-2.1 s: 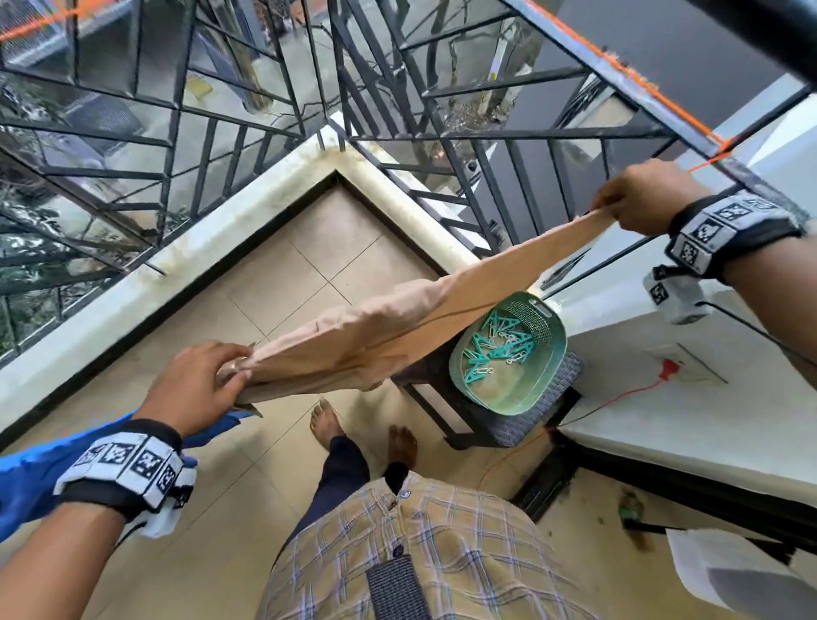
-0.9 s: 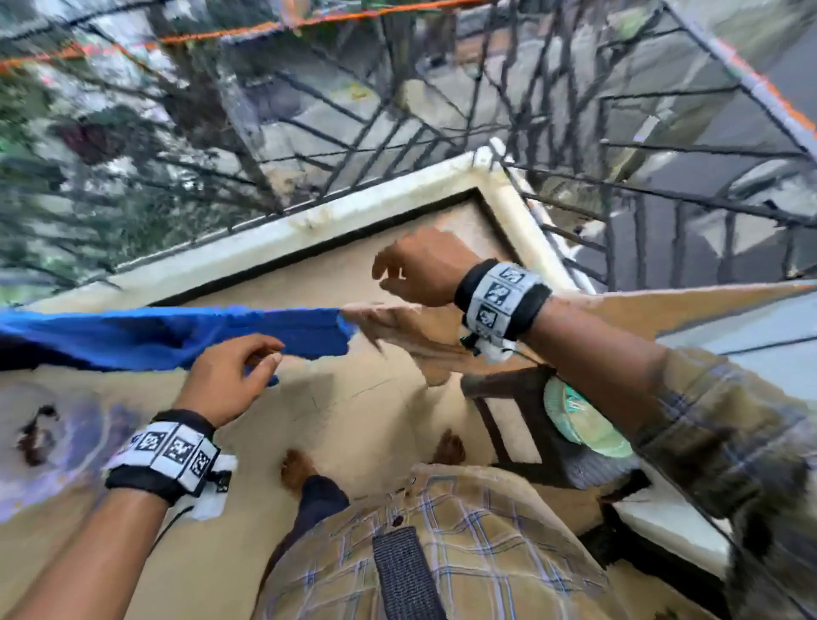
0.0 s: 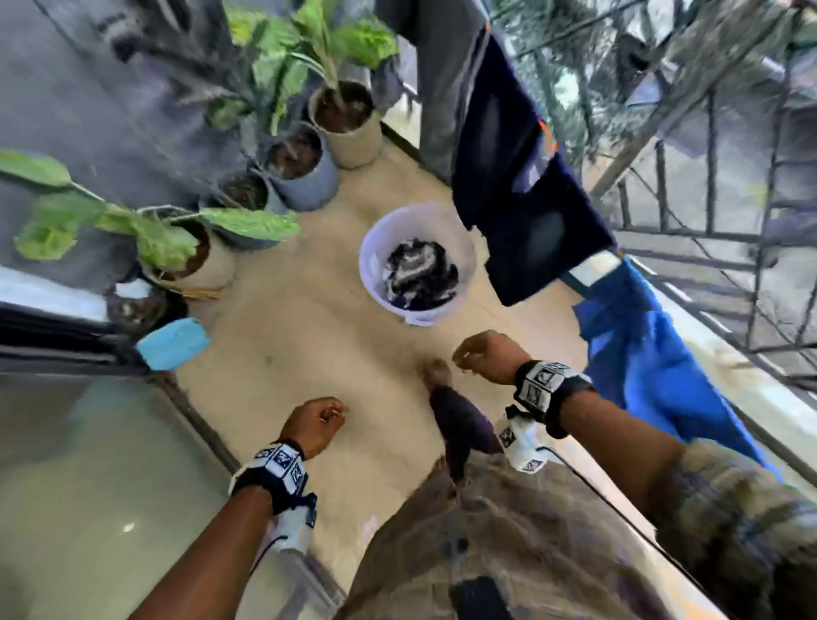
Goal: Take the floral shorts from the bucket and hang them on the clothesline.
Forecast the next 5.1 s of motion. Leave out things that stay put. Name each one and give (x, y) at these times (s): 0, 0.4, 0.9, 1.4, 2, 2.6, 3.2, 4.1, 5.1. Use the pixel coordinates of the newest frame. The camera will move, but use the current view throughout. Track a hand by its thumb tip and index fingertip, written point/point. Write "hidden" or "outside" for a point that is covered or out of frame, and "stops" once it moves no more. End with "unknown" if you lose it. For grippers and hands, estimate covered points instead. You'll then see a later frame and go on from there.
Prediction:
floral elephant-print shorts: (417, 271) (417, 271) (409, 264) (414, 274) (414, 226) (411, 191) (408, 164) (431, 172) (406, 180)
left hand: (338, 422)/(345, 418) (316, 298)/(319, 298) (353, 222)/(357, 224) (380, 235)/(385, 228) (378, 228)/(410, 209) (395, 112)/(406, 133) (382, 87)/(378, 88) (393, 119)/(411, 117) (382, 120)/(404, 114)
right hand: (461, 365)/(454, 369) (405, 246)/(407, 255) (405, 237)/(415, 248) (419, 263)/(421, 264) (412, 188)/(410, 194) (397, 216)/(429, 196) (428, 161)/(427, 165) (487, 130)/(480, 152) (421, 141)/(410, 157)

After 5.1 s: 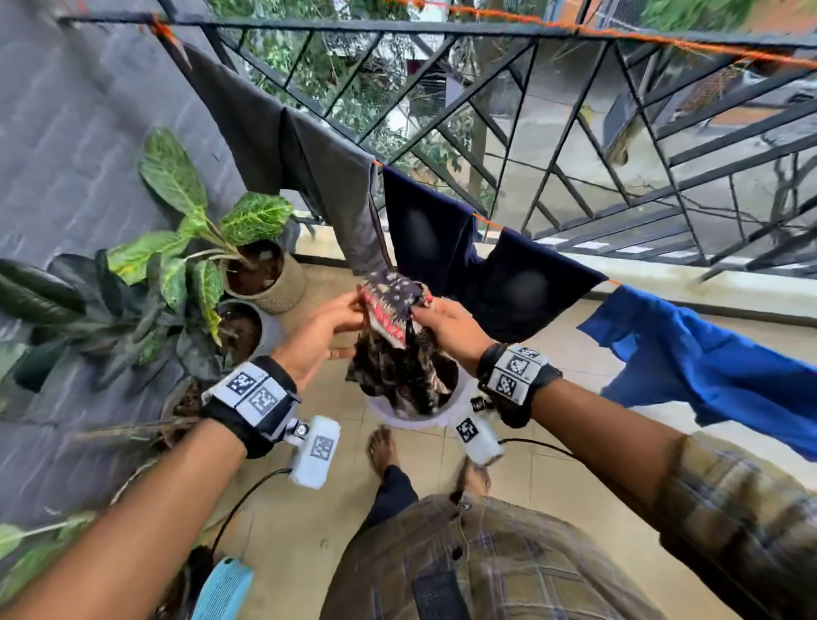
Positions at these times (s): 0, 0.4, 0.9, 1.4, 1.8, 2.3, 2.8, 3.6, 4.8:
floral elephant-print shorts: (396, 335) (402, 339) (387, 340) (376, 340) (405, 313) (414, 309) (415, 327) (384, 357) (401, 303)
left hand: (364, 317)/(379, 297) (402, 342)/(386, 315) (322, 295)/(336, 281) (289, 280)/(303, 268) (342, 333)/(346, 301) (374, 292)/(371, 297) (386, 307)/(401, 298) (393, 318)/(387, 322) (291, 308)/(304, 319)
right hand: (405, 308)/(400, 324) (413, 296)/(394, 309) (453, 299)/(447, 306) (445, 276)/(444, 300) (425, 236)/(421, 249) (432, 239)/(424, 240) (436, 270)/(423, 276) (404, 320)/(391, 302) (538, 228)/(515, 212)

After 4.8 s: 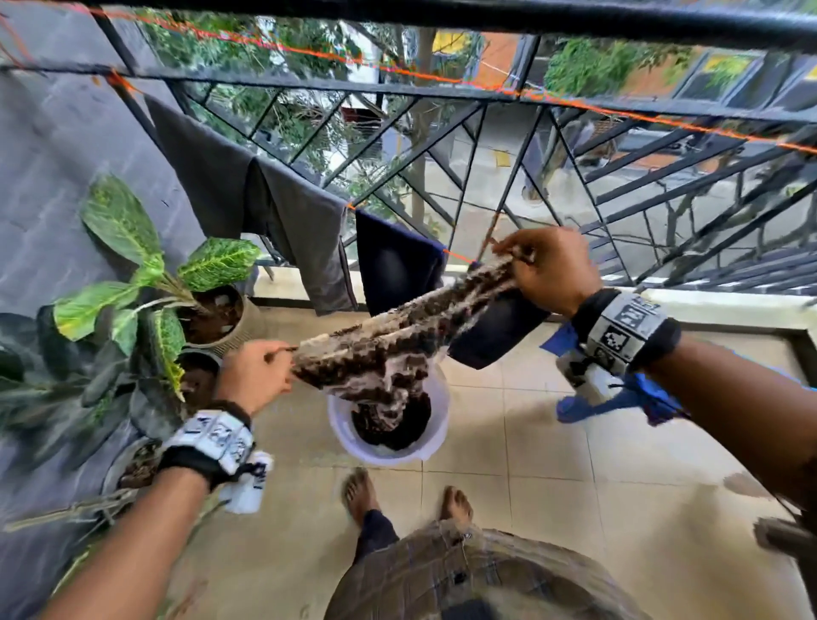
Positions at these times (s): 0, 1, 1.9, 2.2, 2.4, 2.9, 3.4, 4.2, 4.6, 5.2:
floral elephant-print shorts: (396, 339) (390, 351) (289, 112) (265, 15) outside outside outside (67, 27) (123, 12) (157, 98)
left hand: (281, 352)/(295, 363) (264, 311)/(256, 313) outside (148, 77)/(150, 52) (96, 50)/(99, 20) (67, 40)/(75, 32) outside outside/(41, 10) outside (74, 49)/(49, 44)
right hand: (517, 264)/(496, 250) (519, 313)/(512, 299) outside/(286, 2) outside outside outside outside outside outside (251, 84)/(262, 87)

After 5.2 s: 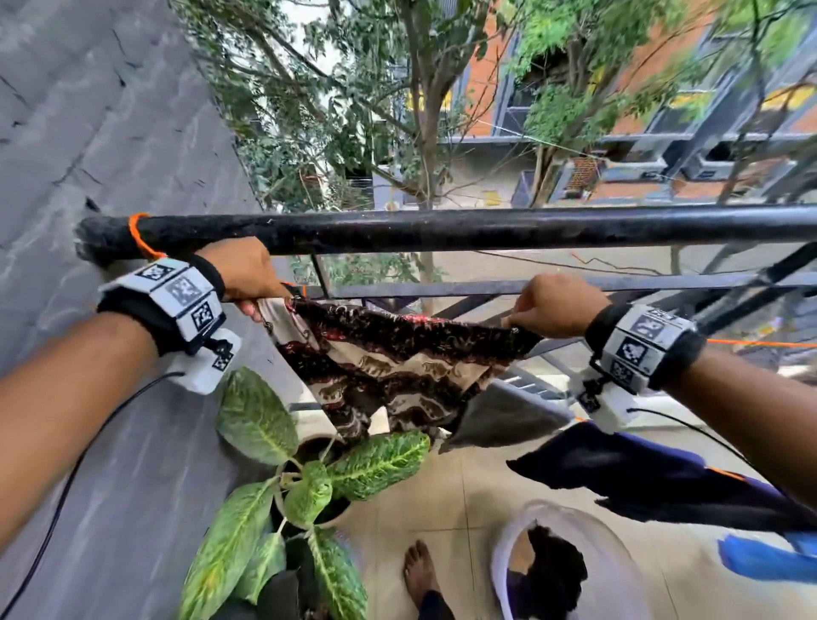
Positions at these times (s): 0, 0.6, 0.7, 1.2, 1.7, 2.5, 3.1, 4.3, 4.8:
floral elephant-print shorts: (396, 355) (399, 353) (401, 354) (395, 349) (383, 349) (372, 353) (405, 355) (425, 370) (398, 367)
left hand: (287, 303)/(265, 310) (278, 305)/(247, 288) (314, 336)/(267, 316) (292, 297)/(277, 331) (279, 275)/(270, 284) (283, 275)/(258, 290) (283, 294)/(255, 294) (319, 346)/(283, 322) (255, 273)/(248, 310)
right hand: (503, 321)/(523, 327) (493, 339)/(507, 344) (491, 335)/(507, 339) (493, 326)/(498, 330) (493, 326)/(496, 293) (489, 360)/(483, 373) (538, 297)/(562, 321) (509, 354)/(535, 374) (521, 353)/(529, 371)

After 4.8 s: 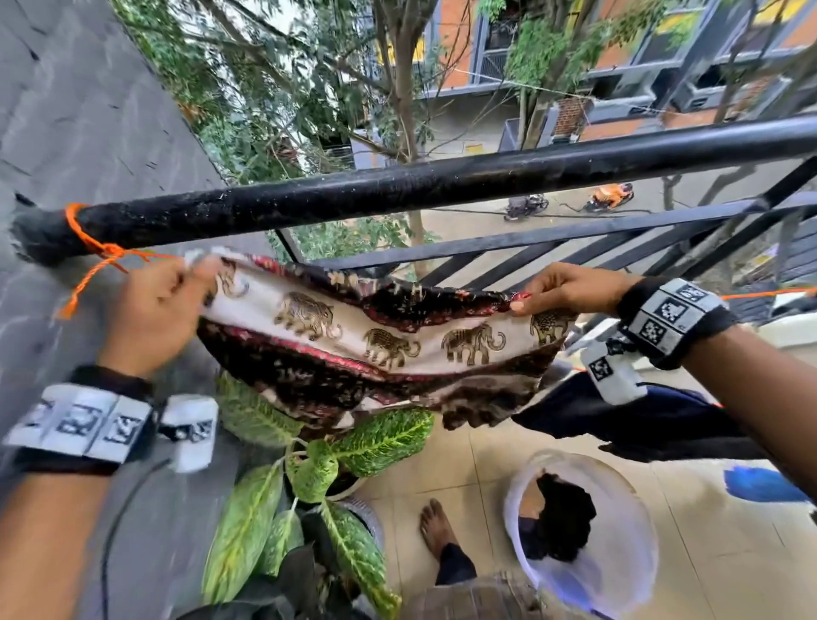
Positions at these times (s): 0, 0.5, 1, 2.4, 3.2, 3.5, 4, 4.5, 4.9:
floral elephant-print shorts: (383, 339) (397, 342) (395, 333) (414, 322) (392, 330) (391, 332) (391, 326) (390, 323) (405, 312)
left hand: (216, 256)/(217, 297) (259, 261)/(220, 282) (258, 271)/(222, 297) (266, 305)/(226, 295) (185, 196)/(187, 217) (215, 245)/(195, 253) (201, 259)/(185, 278) (201, 254)/(178, 281) (193, 250)/(160, 282)
right hand: (511, 311)/(521, 328) (518, 312)/(537, 328) (574, 262)/(594, 273) (534, 268)/(559, 285) (554, 293)/(586, 314) (545, 311)/(560, 336) (581, 264)/(588, 263) (563, 306)/(571, 313) (562, 202)/(573, 214)

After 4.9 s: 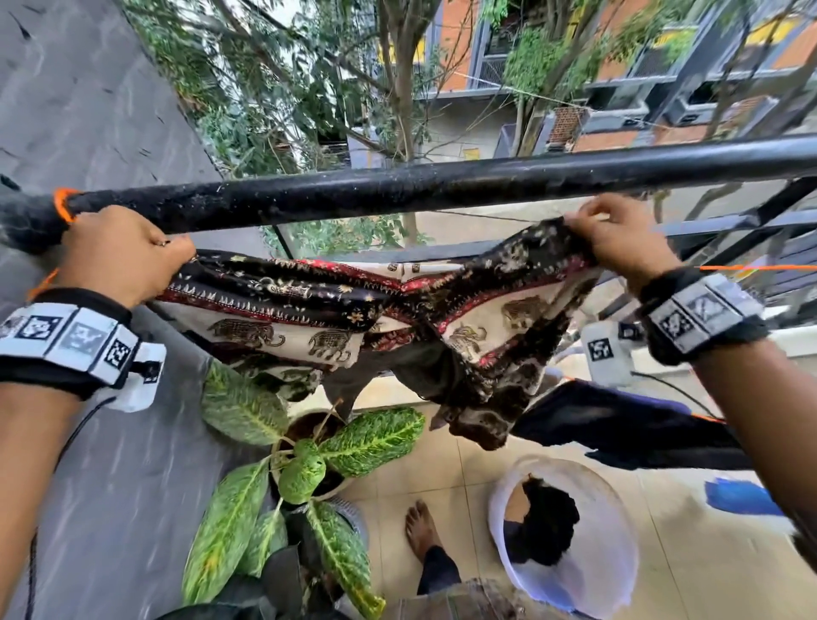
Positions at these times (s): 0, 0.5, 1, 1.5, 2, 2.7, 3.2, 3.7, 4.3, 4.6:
floral elephant-print shorts: (402, 313) (391, 322) (408, 331) (405, 342) (387, 340) (384, 327) (382, 332) (369, 307) (382, 324) (389, 340)
left hand: (187, 241)/(151, 273) (199, 231)/(171, 265) (413, 381)/(405, 372) (370, 375)/(366, 374) (354, 368)/(352, 381) (245, 293)/(235, 299) (159, 267)/(173, 285) (122, 203)/(115, 223) (337, 297)/(346, 261) (351, 282)/(317, 299)
right hand: (562, 209)/(572, 221) (529, 288)/(579, 318) (551, 334)/(566, 347) (540, 341)/(554, 354) (533, 328)/(520, 313) (553, 308)/(575, 304) (573, 311)/(577, 319) (566, 248)/(581, 256) (446, 302)/(449, 279) (430, 291)/(440, 329)

